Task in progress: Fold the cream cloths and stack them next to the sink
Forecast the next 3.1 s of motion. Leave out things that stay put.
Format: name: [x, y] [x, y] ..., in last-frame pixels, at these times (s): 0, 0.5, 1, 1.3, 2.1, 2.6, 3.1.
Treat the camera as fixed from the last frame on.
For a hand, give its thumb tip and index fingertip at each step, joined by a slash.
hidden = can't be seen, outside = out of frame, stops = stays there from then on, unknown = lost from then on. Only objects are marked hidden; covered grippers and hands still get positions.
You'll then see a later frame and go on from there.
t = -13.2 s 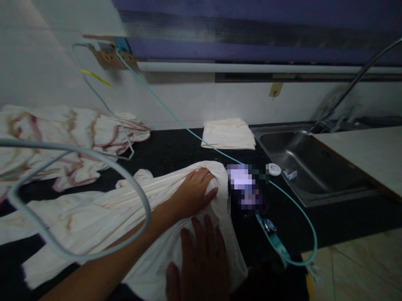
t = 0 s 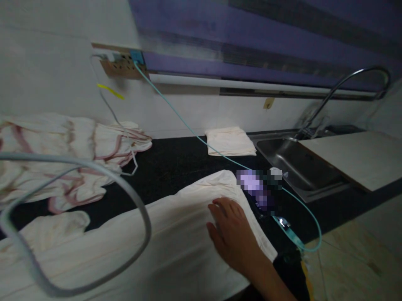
cream trousers: [107, 258] [107, 258] [107, 258] [107, 258] [122, 249] stops
right hand: [212, 223]/[208, 207] [212, 223]/[209, 207] [212, 223]/[209, 207] [212, 224]/[210, 206] [217, 221]/[212, 211] [232, 198]/[234, 179] unknown

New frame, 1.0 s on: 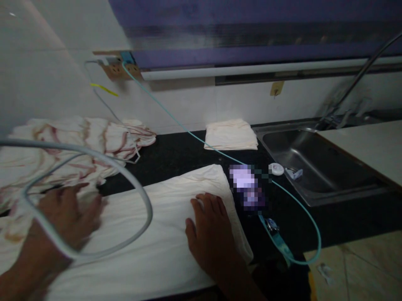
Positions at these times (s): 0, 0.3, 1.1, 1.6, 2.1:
cream trousers: [110, 244] [110, 244] [107, 232] stops
right hand: [190, 219]/[189, 202] [190, 220]/[191, 202] [194, 218]/[191, 207] [211, 196]/[217, 176] unknown

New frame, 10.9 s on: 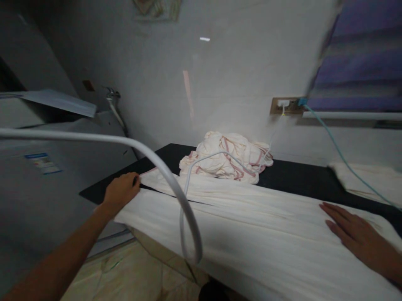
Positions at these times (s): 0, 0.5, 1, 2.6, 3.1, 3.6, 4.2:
cream trousers: [242, 230] [226, 221] [226, 221] [248, 216] [248, 215] [247, 216] [247, 226]
right hand: [330, 226]/[322, 208] [329, 226]/[319, 208] [326, 218]/[317, 203] [391, 205]/[370, 197] [387, 215]/[366, 208] [391, 214]/[375, 203] outside

